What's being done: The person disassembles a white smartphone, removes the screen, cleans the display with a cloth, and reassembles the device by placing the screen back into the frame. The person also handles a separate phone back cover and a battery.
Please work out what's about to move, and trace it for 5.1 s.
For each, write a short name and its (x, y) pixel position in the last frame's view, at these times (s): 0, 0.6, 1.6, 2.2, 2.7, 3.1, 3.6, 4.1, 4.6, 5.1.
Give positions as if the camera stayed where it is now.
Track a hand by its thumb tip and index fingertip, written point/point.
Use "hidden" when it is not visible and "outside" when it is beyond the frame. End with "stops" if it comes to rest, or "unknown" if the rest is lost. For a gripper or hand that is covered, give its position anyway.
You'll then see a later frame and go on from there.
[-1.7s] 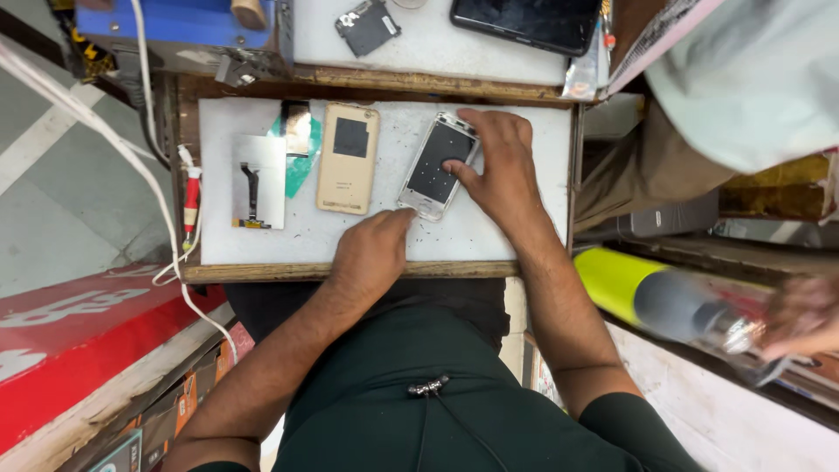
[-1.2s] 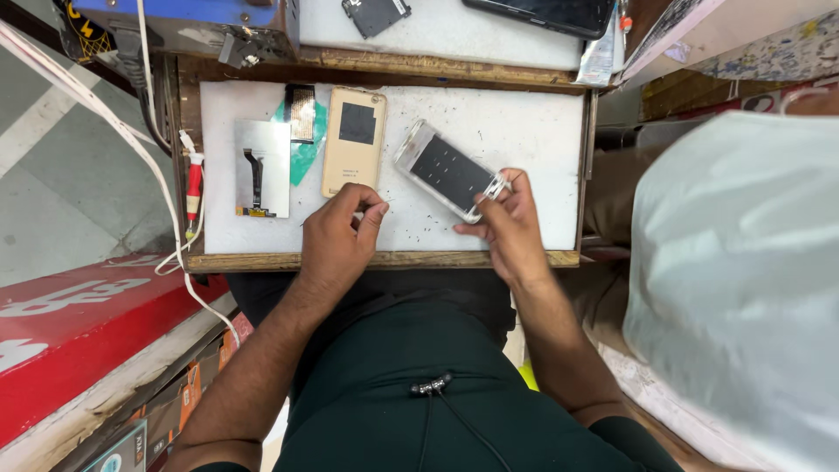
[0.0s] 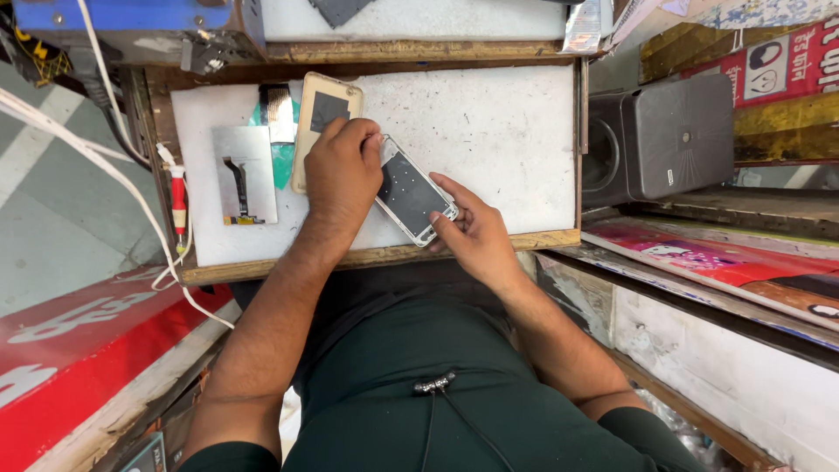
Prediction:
white smartphone frame: (409, 191) (395, 128) (401, 147) (405, 152) (406, 155) (405, 154) (404, 155) (405, 153) (405, 170) (404, 172)
gold phone back cover: (323, 126) (311, 138) stops
left hand: (377, 135)/(374, 132) (381, 118)/(376, 114) (401, 96)/(398, 85) (402, 99)/(401, 95) (410, 107)/(410, 103) (404, 102)/(402, 101) (406, 107)/(406, 102) (406, 108)/(406, 106) (384, 111)/(395, 105) (392, 112)/(380, 112)
right hand: (434, 219)/(435, 178) (421, 172)/(429, 129) (411, 143)/(412, 95) (412, 148)/(416, 95) (413, 149)/(418, 97) (412, 149)/(417, 96) (411, 149)/(414, 97) (409, 148)/(416, 93) (418, 155)/(406, 113) (414, 153)/(398, 114)

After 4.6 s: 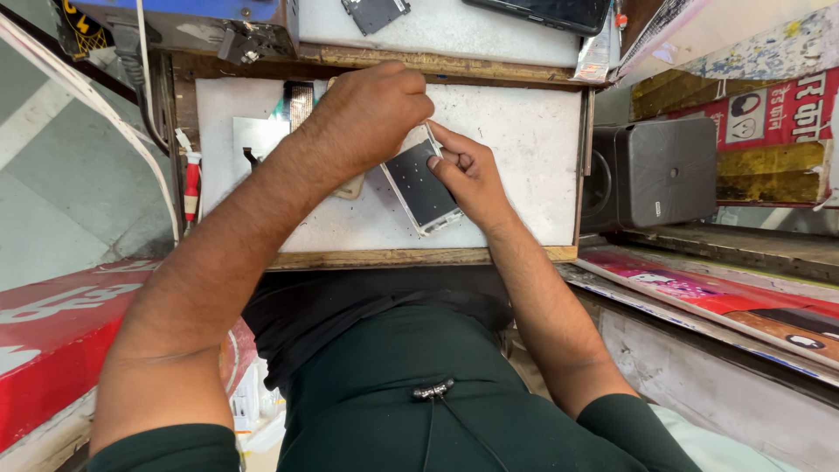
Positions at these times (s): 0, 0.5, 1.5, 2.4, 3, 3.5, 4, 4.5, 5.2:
white smartphone frame: (418, 177) (418, 179) (426, 166) (441, 158) (463, 139) (484, 125) (488, 126) (503, 124) (503, 129)
left hand: (405, 118)/(416, 114) (414, 119)/(403, 118) (415, 129)/(403, 127) (412, 120)/(412, 114) (417, 153)/(407, 158) (430, 175)/(426, 170) (433, 169)/(431, 171) (438, 154)/(440, 149) (437, 151)/(443, 148)
right hand: (432, 164)/(424, 123) (429, 161)/(416, 124) (440, 150)/(445, 131) (455, 143)/(463, 134) (474, 135)/(482, 110) (487, 123)/(490, 90) (493, 126)/(499, 79) (503, 130)/(518, 85) (501, 134)/(516, 87)

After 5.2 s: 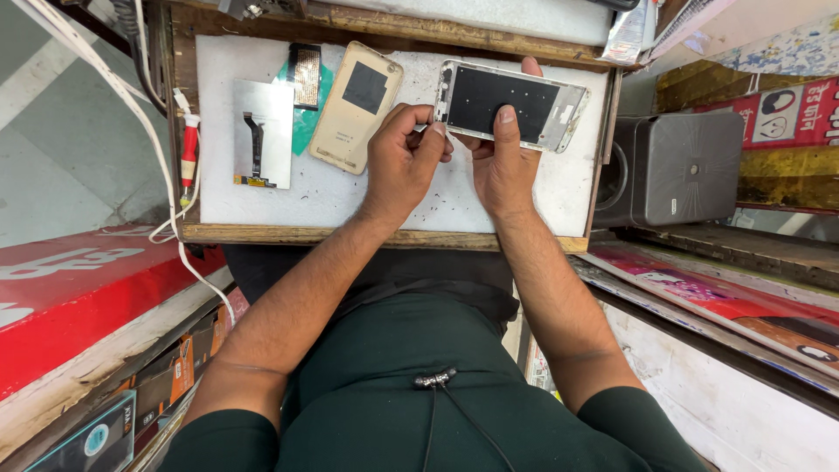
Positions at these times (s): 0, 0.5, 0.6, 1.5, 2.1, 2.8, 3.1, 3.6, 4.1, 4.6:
white smartphone frame: (511, 106) (511, 108) (511, 108) (514, 109) (519, 104) (515, 108) (516, 109) (522, 105) (514, 130) (548, 98)
left hand: (440, 125)/(447, 123) (438, 127)/(445, 123) (435, 121)/(444, 121) (443, 131)/(445, 128) (450, 133)/(451, 127) (448, 125)/(453, 125) (446, 127)/(453, 125) (453, 128)/(460, 120) (451, 122)/(459, 133) (483, 178)/(460, 182)
right hand: (510, 110)/(528, 62) (509, 113)/(528, 65) (508, 113)/(528, 65) (511, 114)/(530, 66) (518, 107)/(536, 62) (514, 109)/(533, 62) (515, 112)/(533, 66) (521, 106)/(541, 61) (502, 129)/(538, 87) (549, 96)/(576, 58)

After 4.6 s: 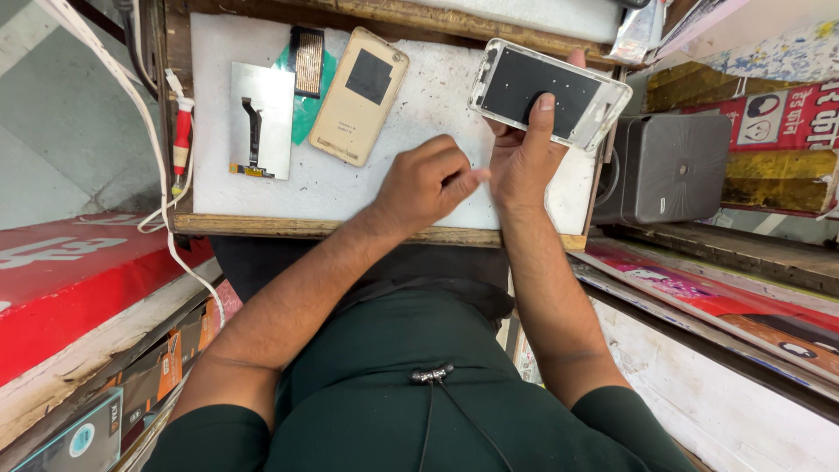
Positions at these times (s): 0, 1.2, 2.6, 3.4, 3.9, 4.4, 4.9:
white smartphone frame: (549, 96) (503, 103) (487, 116) (494, 111) (494, 111) (488, 120) (494, 115)
left hand: (482, 174)/(458, 177) (279, 11)/(267, 7) (418, 93)/(424, 103) (432, 112)/(437, 86) (429, 115)/(440, 99) (428, 110)/(426, 114) (429, 112)/(432, 103)
right hand: (551, 93)/(578, 56) (503, 107)/(511, 60) (482, 121)/(488, 80) (492, 114)/(500, 72) (495, 114)/(498, 74) (488, 121)/(490, 83) (493, 116)/(496, 78)

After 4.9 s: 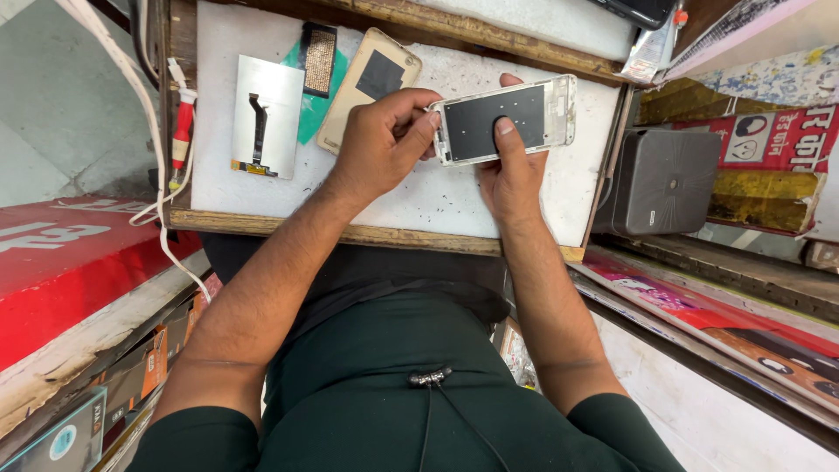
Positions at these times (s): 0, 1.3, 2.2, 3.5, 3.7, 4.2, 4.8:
white smartphone frame: (502, 121) (497, 118) (488, 128) (498, 118) (501, 120) (492, 129) (450, 166)
left hand: (439, 116)/(443, 105) (434, 103)/(438, 100) (451, 129)/(434, 130) (425, 107)/(433, 101) (429, 103)/(427, 104) (420, 118)/(417, 106) (404, 110)/(398, 111)
right hand: (502, 123)/(506, 83) (494, 122)/(499, 82) (485, 131)/(488, 93) (493, 123)/(499, 84) (495, 123)/(501, 84) (483, 134)/(495, 97) (443, 149)/(442, 127)

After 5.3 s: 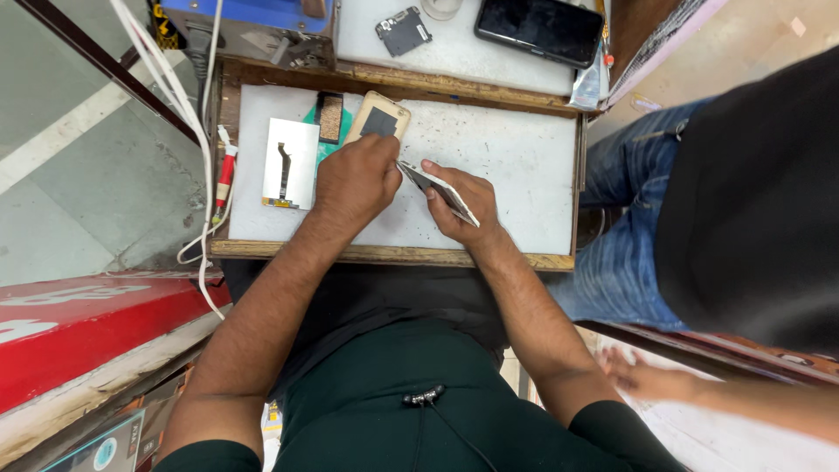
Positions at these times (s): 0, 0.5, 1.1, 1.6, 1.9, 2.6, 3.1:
white smartphone frame: (439, 193) (466, 164) (450, 148) (440, 153) (446, 175) (438, 173) (438, 173)
phone display panel with flex cable: (290, 164) (290, 164) (290, 164) (290, 164) (290, 164) (295, 159) (258, 144)
left hand: (395, 163)/(392, 154) (401, 170)/(400, 161) (413, 171)/(414, 158) (405, 188)/(407, 177) (357, 191)/(348, 167) (311, 206)/(274, 146) (248, 168)/(242, 150)
right hand: (430, 185)/(426, 163) (461, 168)/(469, 137) (477, 151)/(471, 130) (470, 157)/(475, 128) (472, 155)/(477, 124) (480, 161)/(481, 142) (459, 174)/(443, 169)

